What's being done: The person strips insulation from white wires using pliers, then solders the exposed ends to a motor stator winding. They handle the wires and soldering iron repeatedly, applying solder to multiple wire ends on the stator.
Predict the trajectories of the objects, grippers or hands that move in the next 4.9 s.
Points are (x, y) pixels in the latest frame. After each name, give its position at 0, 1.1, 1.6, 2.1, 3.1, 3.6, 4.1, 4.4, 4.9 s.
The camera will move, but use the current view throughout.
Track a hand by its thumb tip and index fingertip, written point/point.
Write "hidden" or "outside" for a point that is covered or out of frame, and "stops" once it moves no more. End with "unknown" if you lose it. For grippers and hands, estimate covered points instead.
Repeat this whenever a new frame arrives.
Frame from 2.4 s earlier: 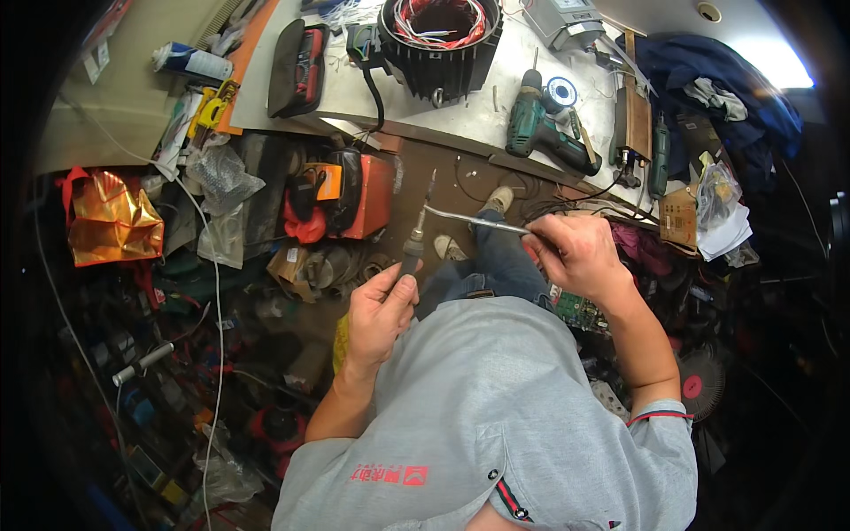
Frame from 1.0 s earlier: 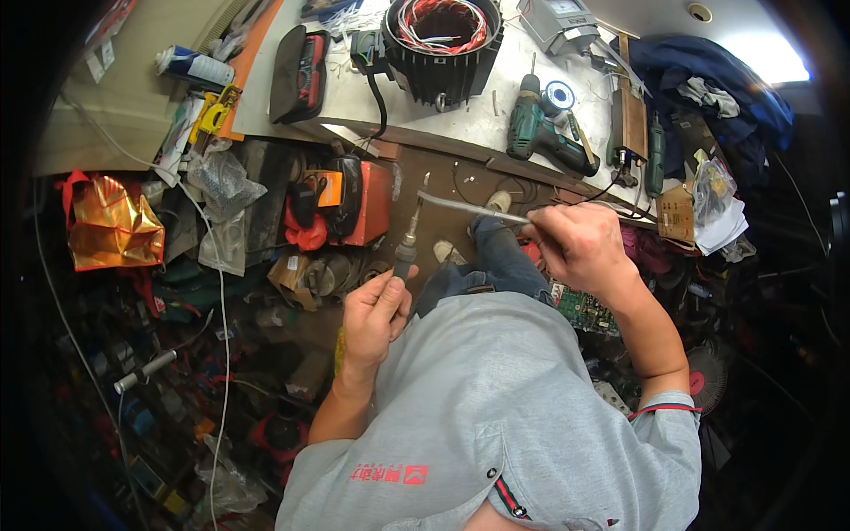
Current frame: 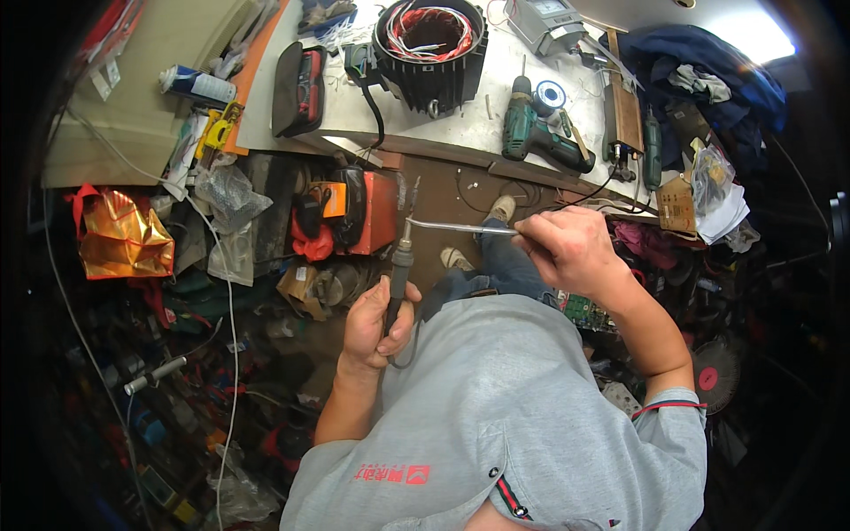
soldering iron: (402, 259) (408, 253) (408, 246) (408, 244) (405, 249) (445, 182) (584, 135) (621, 128) (623, 113)
long metal forceps: (474, 228) (472, 227) (473, 215) (474, 212) (469, 226) (569, 125) (573, 112) stops
left hand: (376, 278)/(415, 294) (409, 281)/(397, 279) (400, 276)/(396, 272) (403, 275)/(393, 269) (396, 280)/(390, 275) (438, 218)/(447, 207) (573, 165)/(575, 165) (614, 150)/(609, 155) (586, 181)/(580, 178)
right hand: (522, 236)/(534, 232) (518, 244)/(533, 243) (516, 233)/(532, 233) (519, 231)/(533, 229) (506, 243)/(516, 241) (580, 159)/(580, 146) (578, 136)/(580, 129) (616, 177)/(615, 161) (621, 140)/(626, 135)

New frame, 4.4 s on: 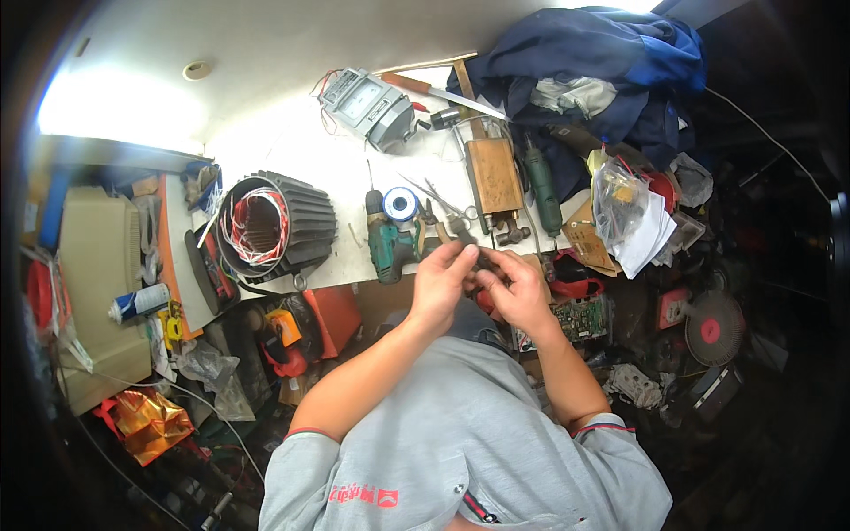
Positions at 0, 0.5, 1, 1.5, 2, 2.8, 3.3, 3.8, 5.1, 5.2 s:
soldering iron: (464, 234) (488, 175) (499, 171) (500, 176) (481, 166) stops
long white insulating sleeve: hidden hidden hidden hidden hidden hidden (240, 217) (247, 207) (237, 234) (236, 233)
left hand: (473, 248)/(475, 246) (446, 303)/(447, 291) (314, 340)/(321, 322) (265, 314)/(274, 303) (220, 278)/(221, 268) (230, 229)/(230, 218) (234, 232)/(236, 220) (238, 230)/(241, 218) (234, 269)/(238, 264) (236, 268)/(240, 264)
right hand: (483, 274)/(482, 253) (500, 197)/(506, 186) (507, 193)/(524, 181) (500, 192)/(515, 183) (485, 183)/(498, 170) (239, 206)/(242, 211) (229, 191)/(243, 195) (243, 202)/(252, 202) (429, 239)/(463, 220) (429, 242)/(462, 221)

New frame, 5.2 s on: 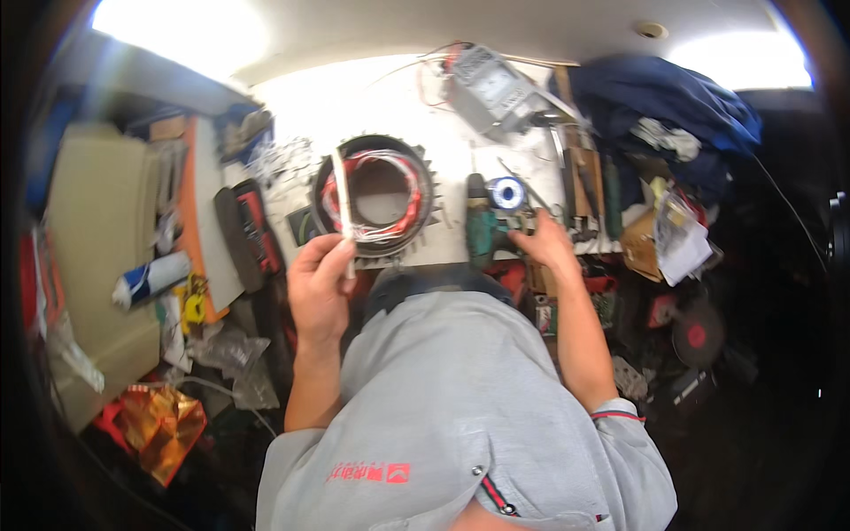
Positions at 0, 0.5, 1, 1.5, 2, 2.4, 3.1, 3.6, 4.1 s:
metal cutting pliers: (529, 219) (428, 285) (354, 293) (336, 310) (352, 314) (358, 314) (363, 311) (392, 297) (392, 296)
long white insulating sleeve: (343, 199) (342, 209) (344, 206) (339, 199) (354, 192) (361, 192) (346, 196) stops
left hand: (339, 244)/(343, 239) (339, 260)/(344, 263) (346, 281)/(351, 282) (344, 299)/(344, 301) (352, 301)/(357, 297) (358, 300)/(366, 301) (344, 291)/(350, 290) (363, 263)/(369, 259) (367, 256)/(371, 250)
right hand: (517, 232)/(542, 215) (447, 313)/(419, 288) (382, 311)/(367, 291) (385, 329)/(375, 314) (399, 331)/(388, 315) (395, 331)/(385, 313) (409, 333)/(392, 328) (402, 307)/(416, 300) (424, 317)/(426, 311)

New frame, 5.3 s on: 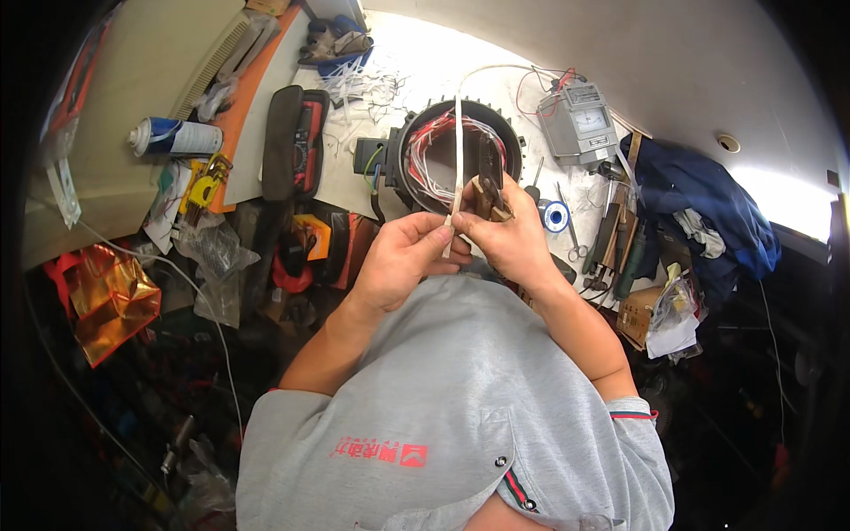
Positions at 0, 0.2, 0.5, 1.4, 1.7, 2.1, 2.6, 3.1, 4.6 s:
metal cutting pliers: (491, 190) (490, 186) (492, 185) (467, 246) (461, 245) (457, 250) (454, 265) (449, 261) (459, 253)
short white sleeve piece: (446, 239) (444, 228) (446, 225) (427, 231) (427, 230) (427, 233) hidden hidden hidden
left hand: (447, 226)/(459, 229) (446, 222)/(458, 222) (450, 222)/(460, 222) (428, 240)/(442, 241) (428, 239)/(439, 242) (424, 246)/(423, 243) (422, 252)/(428, 261) (419, 248)/(421, 257) (431, 255)/(438, 251)
right hand: (456, 216)/(468, 198) (456, 213)/(467, 196) (457, 215)/(468, 197) (455, 275)/(450, 240) (447, 272)/(445, 243) (440, 281)/(451, 277) (451, 302)/(447, 291) (439, 289)/(425, 267) (445, 260)/(457, 247)

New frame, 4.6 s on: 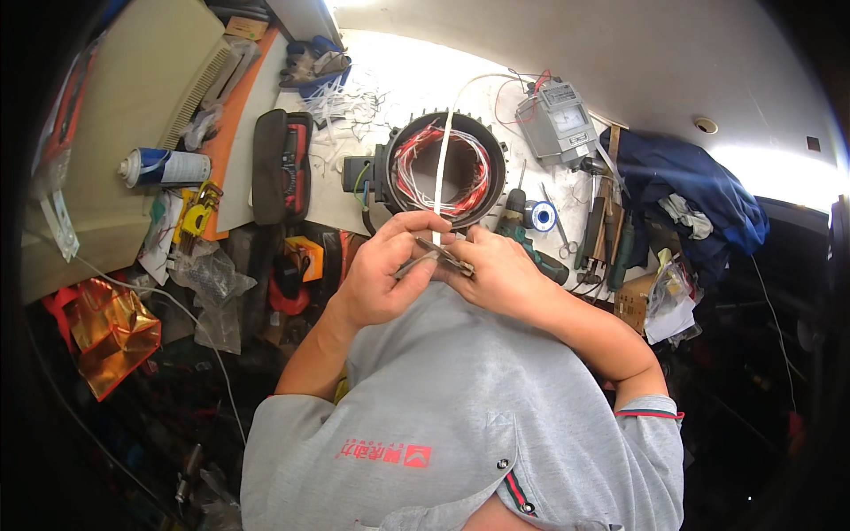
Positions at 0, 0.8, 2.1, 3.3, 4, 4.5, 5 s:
metal cutting pliers: (453, 260) (452, 259) (450, 260) (451, 240) (453, 252) (450, 245) (458, 251)
long white insulating sleeve: (442, 157) (442, 158) (432, 159) (426, 148) (430, 149) stops
left hand: (426, 264)/(432, 260) (424, 251)/(419, 258) (443, 243)/(423, 255) (433, 218)/(426, 229) (424, 227)/(426, 238) (419, 227)/(415, 242) (429, 231)/(427, 246)
right hand: (440, 269)/(450, 255) (436, 284)/(441, 273) (430, 280)/(444, 284) (443, 269)/(446, 253) (442, 285)/(441, 280) (443, 283)/(441, 275) (446, 289)/(433, 257)

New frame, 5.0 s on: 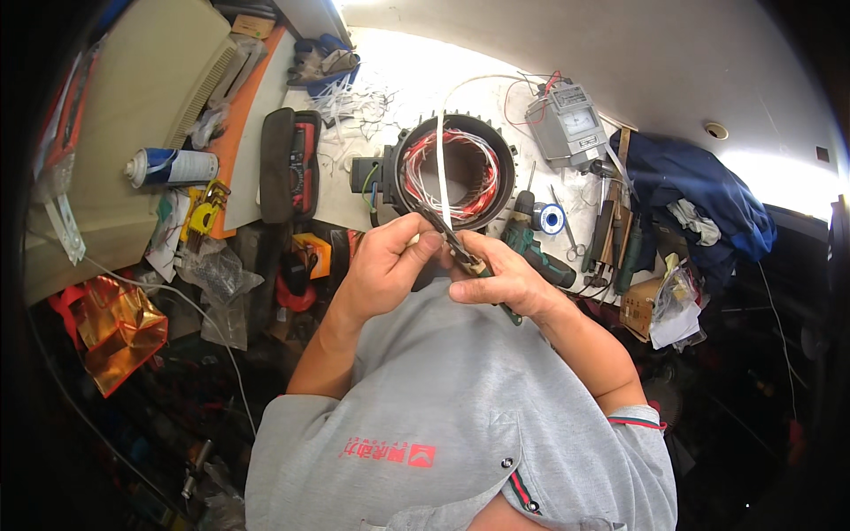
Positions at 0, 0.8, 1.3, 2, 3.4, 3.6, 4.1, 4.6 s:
metal cutting pliers: (465, 256) (516, 226) (496, 243) (521, 236) (507, 245) (487, 250) (479, 247) (479, 251)
long white insulating sleeve: (440, 157) (377, 144) (359, 141) (351, 113) (457, 153) (468, 154) stops
short white sleeve piece: hidden (379, 210) hidden hidden (428, 222) (432, 224) stops
left hand: (437, 236)/(434, 250) (391, 202)/(405, 206) (340, 169)/(330, 168) (341, 132)/(335, 143) (445, 227)/(462, 240) (450, 230)/(466, 246) (450, 234)/(464, 257) (454, 233)/(451, 261)
right hand: (452, 294)/(440, 261) (490, 269)/(483, 234) (469, 278)/(472, 236) (494, 266)/(494, 226) (494, 271)/(479, 243) (482, 282)/(468, 257) (468, 276)/(456, 251) (466, 283)/(463, 268)

